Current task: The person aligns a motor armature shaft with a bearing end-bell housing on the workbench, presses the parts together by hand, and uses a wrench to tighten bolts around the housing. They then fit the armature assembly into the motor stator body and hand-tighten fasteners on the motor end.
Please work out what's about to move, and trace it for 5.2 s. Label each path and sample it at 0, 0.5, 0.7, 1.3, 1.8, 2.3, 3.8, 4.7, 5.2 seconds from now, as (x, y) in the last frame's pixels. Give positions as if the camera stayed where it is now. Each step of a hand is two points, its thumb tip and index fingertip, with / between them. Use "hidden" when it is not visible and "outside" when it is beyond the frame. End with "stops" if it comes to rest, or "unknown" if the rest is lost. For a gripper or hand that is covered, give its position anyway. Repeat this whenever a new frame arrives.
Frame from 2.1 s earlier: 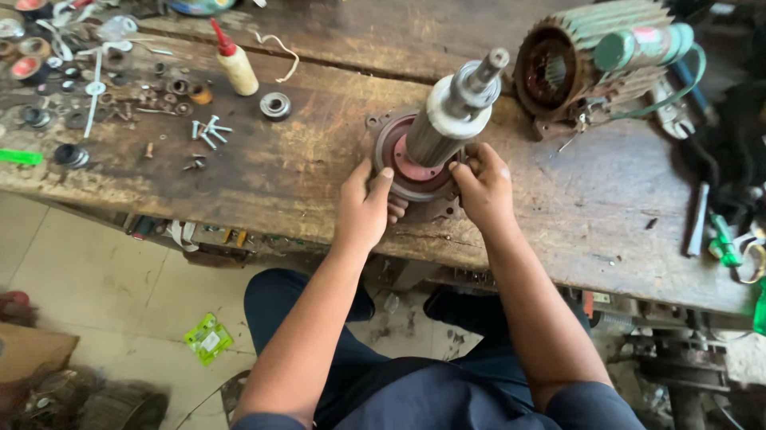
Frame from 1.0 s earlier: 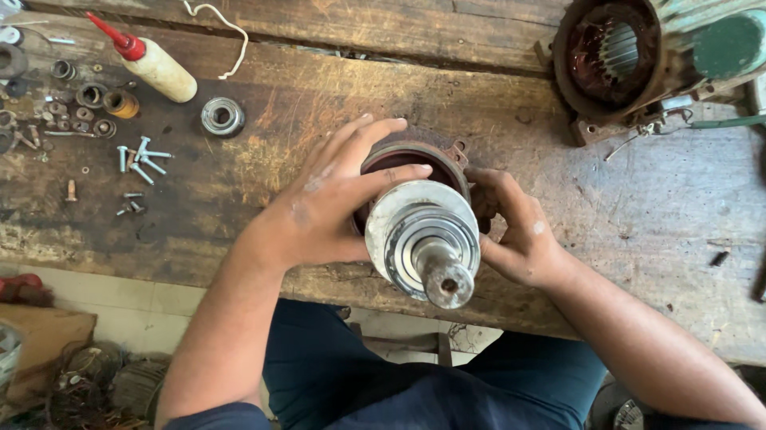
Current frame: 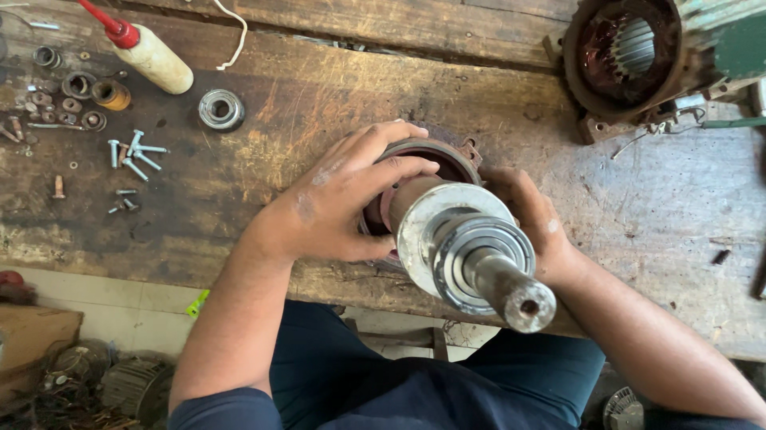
steel motor armature with shaft and bearing: (450, 232) (462, 233) (467, 232) (468, 188) (467, 156) (467, 156) (474, 165) (472, 170) (478, 153)
round rusty end-bell housing: (414, 198) (424, 201) (425, 200) (426, 191) (417, 195) (417, 195) (438, 207) (434, 212) (433, 206)
short dark bolt: (115, 209) (115, 209) (115, 209) (115, 209) (133, 232) (148, 251) hidden hidden hidden
left hand: (396, 250)/(433, 164) (402, 240)/(436, 160) (403, 239)/(439, 161) (412, 239)/(432, 128) (147, 200)/(108, 174) (174, 240)/(168, 232) (448, 223)/(426, 148) (453, 225)/(424, 151) (458, 214)/(425, 136)
right hand: (470, 255)/(484, 172) (480, 260)/(495, 172) (483, 260)/(497, 172) (499, 206)/(516, 149) (441, 281)/(451, 276) (206, 267)/(195, 240) (480, 194)/(483, 172) (468, 201)/(476, 178) (474, 192)/(480, 172)

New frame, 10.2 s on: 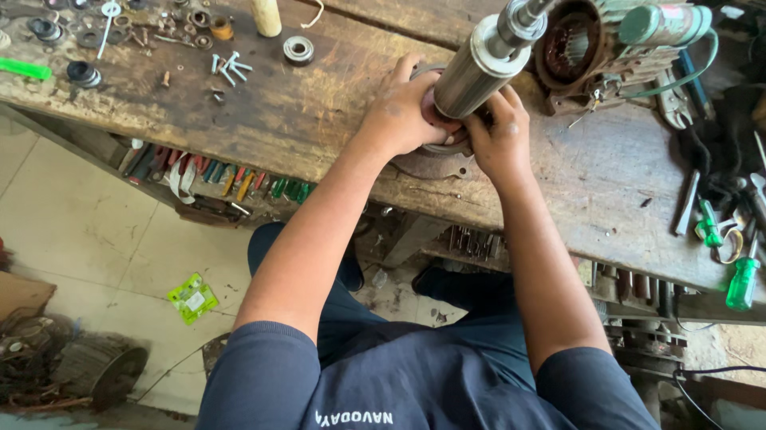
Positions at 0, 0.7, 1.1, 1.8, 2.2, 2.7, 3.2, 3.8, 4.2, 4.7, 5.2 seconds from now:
steel motor armature with shaft and bearing: (488, 62) (486, 61) (488, 62) (494, 61) (495, 61) (491, 66) (467, 73) (461, 72) (463, 73) (466, 71) (474, 69)
short dark bolt: (218, 99) (218, 99) (218, 99) (218, 99) (216, 96) (361, 113) (433, 123) (432, 125) (430, 125) (426, 125) hidden
left hand: (450, 141)/(443, 82) (452, 140)/(450, 80) (457, 140)/(449, 79) (425, 129)/(405, 52) (221, 104)/(193, 94) (359, 124)/(357, 108) (430, 128)/(430, 120) (431, 133)/(429, 121) (429, 133)/(420, 116) stops
right hand: (466, 114)/(469, 90) (465, 113)/(469, 91) (464, 106)/(470, 88) (468, 108)/(474, 92) (467, 109)/(473, 90) (464, 113)/(471, 93) (463, 123)/(471, 110) (461, 122)/(467, 109) (461, 119)/(467, 108) (461, 119)/(464, 107) (462, 117)/(464, 101)

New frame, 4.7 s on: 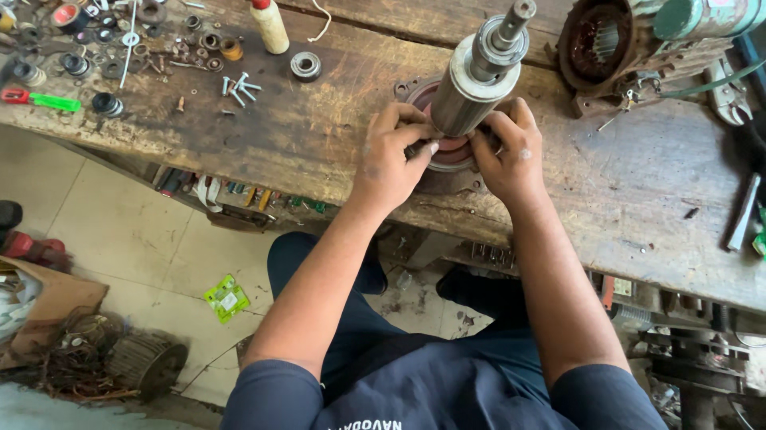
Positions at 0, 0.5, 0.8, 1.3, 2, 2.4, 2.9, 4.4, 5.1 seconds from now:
steel motor armature with shaft and bearing: (476, 81) (485, 79) (487, 70) (487, 63) (499, 68) (503, 67) (503, 65) (492, 73) (445, 75)
round rusty end-bell housing: (444, 141) (446, 137) (442, 122) (449, 120) (448, 128) (449, 125) (448, 126) (445, 130) (442, 131)
left hand: (434, 146)/(435, 132) (439, 146)/(430, 129) (439, 140)/(430, 120) (441, 134)/(428, 111) (440, 141)/(430, 122) (448, 139)/(431, 125) (440, 137)/(436, 111) (439, 141)/(432, 129) (432, 118)/(426, 105)
right hand: (474, 132)/(476, 119) (475, 129)/(475, 113) (479, 130)/(485, 125) (482, 119)/(491, 112) (480, 127)/(485, 108) (480, 125)/(486, 107) (479, 122)/(483, 106) (548, 72)/(548, 69) (508, 103)/(502, 108)

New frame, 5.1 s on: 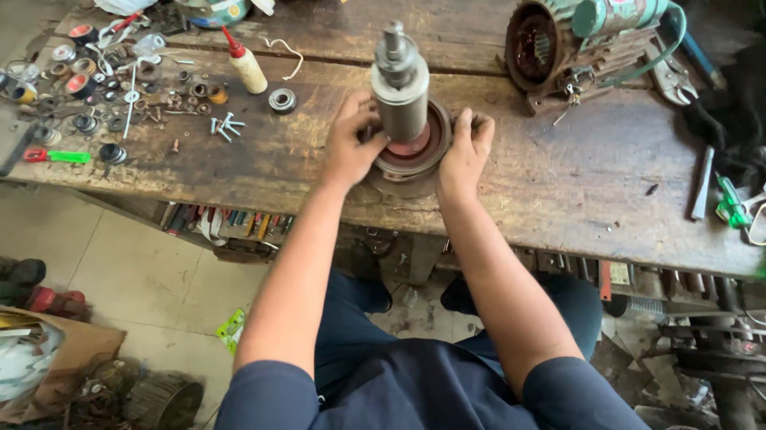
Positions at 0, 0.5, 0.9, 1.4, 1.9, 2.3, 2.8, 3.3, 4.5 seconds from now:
steel motor armature with shaft and bearing: (401, 96) (394, 95) (390, 98) (390, 101) (381, 98) (378, 101) (376, 100) (379, 100) (383, 103)
right hand: (463, 113)/(460, 119) (432, 122)/(429, 102) (427, 124)/(422, 109) stops

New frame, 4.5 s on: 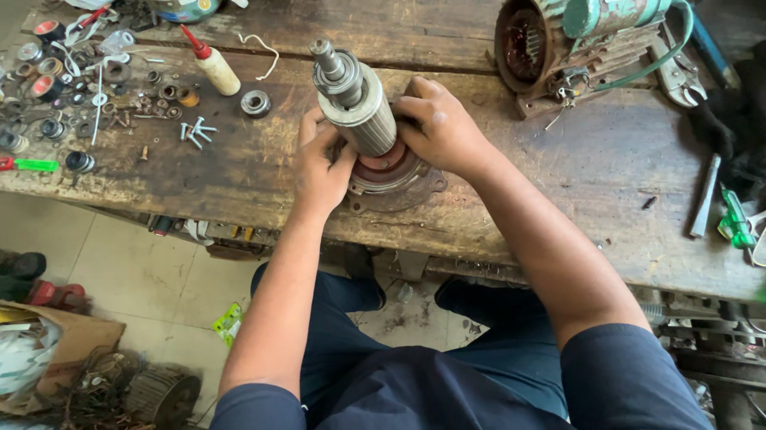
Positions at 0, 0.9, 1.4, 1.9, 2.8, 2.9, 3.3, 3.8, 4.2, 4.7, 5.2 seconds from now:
steel motor armature with shaft and bearing: (357, 110) (353, 108) (357, 109) (354, 108) (353, 105) (353, 104) (357, 106) (360, 106) (356, 109) (365, 111) (373, 107)

